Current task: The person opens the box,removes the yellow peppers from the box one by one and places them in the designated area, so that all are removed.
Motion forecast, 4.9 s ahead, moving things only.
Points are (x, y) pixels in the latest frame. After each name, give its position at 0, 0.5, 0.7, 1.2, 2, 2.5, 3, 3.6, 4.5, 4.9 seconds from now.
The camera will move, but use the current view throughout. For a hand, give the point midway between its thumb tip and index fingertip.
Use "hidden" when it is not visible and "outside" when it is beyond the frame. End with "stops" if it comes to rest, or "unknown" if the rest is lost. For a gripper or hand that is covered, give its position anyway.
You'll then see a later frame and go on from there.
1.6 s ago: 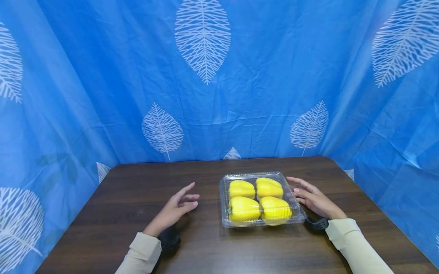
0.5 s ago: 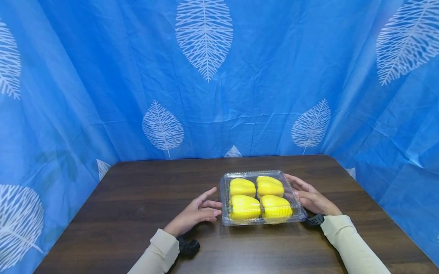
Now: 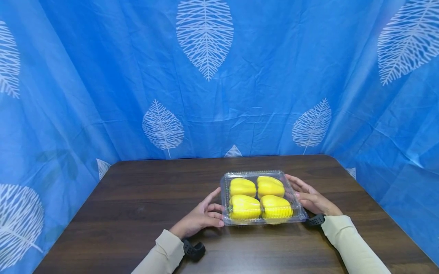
clear plastic clamshell box: (261, 198) (262, 198) (262, 198) (262, 198) (261, 197) (262, 197) (261, 194) (261, 192) (258, 184) (258, 182)
left hand: (224, 205) (224, 204) (224, 204) (225, 205) (224, 205) (227, 201) (229, 195) (228, 182) (225, 166) (224, 165)

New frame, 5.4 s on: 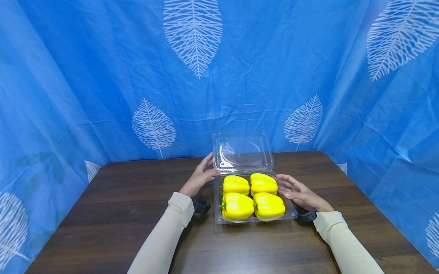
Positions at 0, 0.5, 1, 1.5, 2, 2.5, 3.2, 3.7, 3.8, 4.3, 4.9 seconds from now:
left hand: (217, 163) (218, 167) (217, 168) (217, 170) (221, 180) (227, 189) (233, 204) (233, 206) (233, 206) (233, 203) (233, 202)

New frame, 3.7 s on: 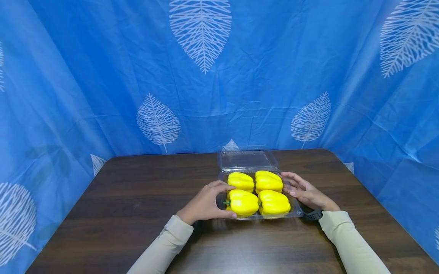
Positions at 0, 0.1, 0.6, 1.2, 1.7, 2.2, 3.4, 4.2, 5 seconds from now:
yellow bell pepper: (243, 203) (243, 203) (243, 201) (243, 201) (242, 199) (241, 196) (225, 183) (208, 174) (202, 181)
left hand: (238, 203) (238, 203) (238, 200) (237, 199) (237, 197) (235, 194) (219, 180) (200, 171) (194, 177)

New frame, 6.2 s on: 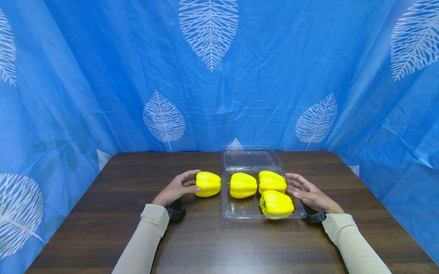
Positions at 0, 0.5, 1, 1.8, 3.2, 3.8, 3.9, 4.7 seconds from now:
left hand: (201, 180) (201, 180) (200, 177) (212, 174) (240, 181) (241, 184) stops

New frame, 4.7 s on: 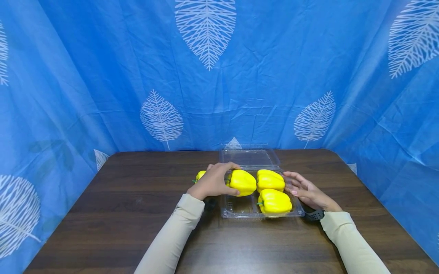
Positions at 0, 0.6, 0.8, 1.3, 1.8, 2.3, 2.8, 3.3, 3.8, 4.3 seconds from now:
yellow bell pepper: (243, 183) (235, 182) (231, 181) (219, 176) (199, 171) (182, 172) (175, 176) (177, 180) (180, 183) (181, 183)
left hand: (242, 181) (233, 179) (227, 177) (216, 172) (195, 167) (178, 168) (172, 171) (174, 177) (176, 180) (178, 180)

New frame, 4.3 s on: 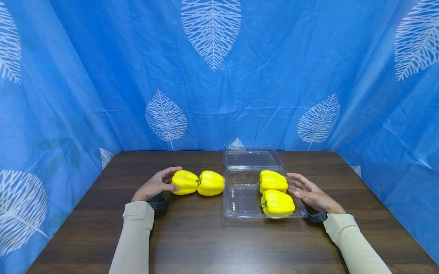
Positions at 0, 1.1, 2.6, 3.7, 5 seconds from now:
left hand: (181, 180) (180, 167) (220, 162) (262, 193) (273, 201)

